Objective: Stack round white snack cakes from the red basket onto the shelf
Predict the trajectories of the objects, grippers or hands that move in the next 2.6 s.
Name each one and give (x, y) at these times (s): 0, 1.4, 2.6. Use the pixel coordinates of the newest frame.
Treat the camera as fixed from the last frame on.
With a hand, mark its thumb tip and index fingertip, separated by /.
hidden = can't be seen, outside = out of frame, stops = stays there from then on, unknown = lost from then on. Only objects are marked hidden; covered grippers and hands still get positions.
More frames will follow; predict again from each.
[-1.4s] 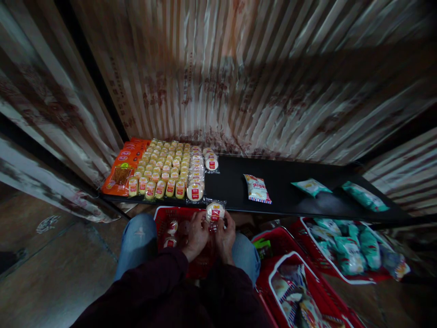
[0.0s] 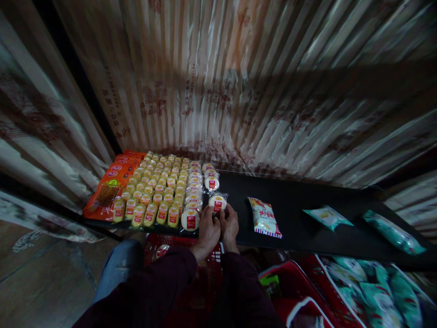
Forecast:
round white snack cake with red label: (217, 203) (214, 188) (211, 186)
left hand: (214, 220)/(216, 208) (220, 199)/(226, 192) (215, 201)/(214, 193)
right hand: (223, 210)/(224, 205) (218, 196)/(220, 191) (216, 197)/(218, 190)

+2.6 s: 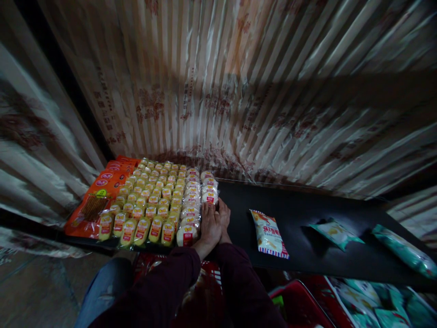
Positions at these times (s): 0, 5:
right hand: (215, 209)/(217, 200) (167, 323)/(173, 315)

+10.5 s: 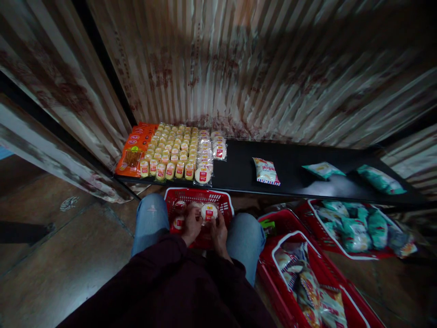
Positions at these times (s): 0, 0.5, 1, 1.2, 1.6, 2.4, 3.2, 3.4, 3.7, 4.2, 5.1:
round white snack cake with red label: (209, 213) (218, 208) (224, 195) (225, 192) (226, 185) (227, 172) (226, 164) (224, 162) (224, 161) (221, 161) (220, 159)
left hand: (200, 219)/(201, 212) (206, 213)/(210, 208) (211, 204)/(217, 197) (213, 202)/(218, 194) (215, 194)/(220, 186) (222, 181)/(226, 172) (227, 172)/(224, 162) (228, 167)/(222, 160) (227, 166)/(221, 159) (232, 167)/(229, 160) (227, 165)/(222, 160)
right hand: (214, 217)/(217, 211) (224, 212)/(223, 206) (232, 200)/(234, 195) (233, 196)/(234, 192) (235, 188)/(234, 185) (234, 174)/(233, 172) (232, 166)/(232, 163) (231, 164)/(231, 161) (229, 163)/(230, 160) (228, 163)/(231, 158) (228, 151)/(228, 150)

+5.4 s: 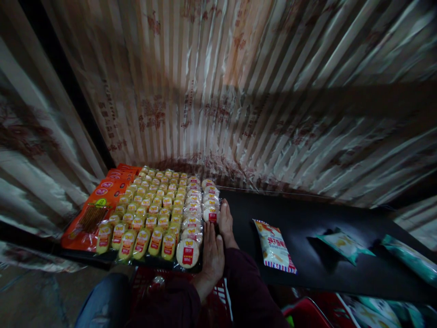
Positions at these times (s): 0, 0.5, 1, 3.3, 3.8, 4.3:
round white snack cake with red label: hidden hidden hidden hidden (158, 301) (162, 314)
right hand: (226, 204)/(223, 200) (224, 194)/(217, 193) unknown

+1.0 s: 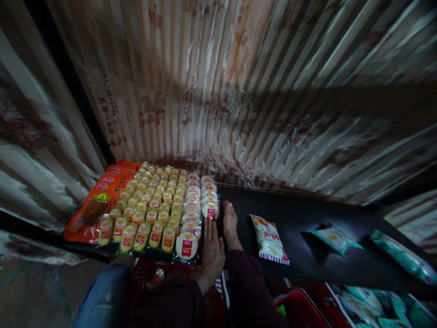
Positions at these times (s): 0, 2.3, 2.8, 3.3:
round white snack cake with red label: hidden hidden (158, 291) (161, 303)

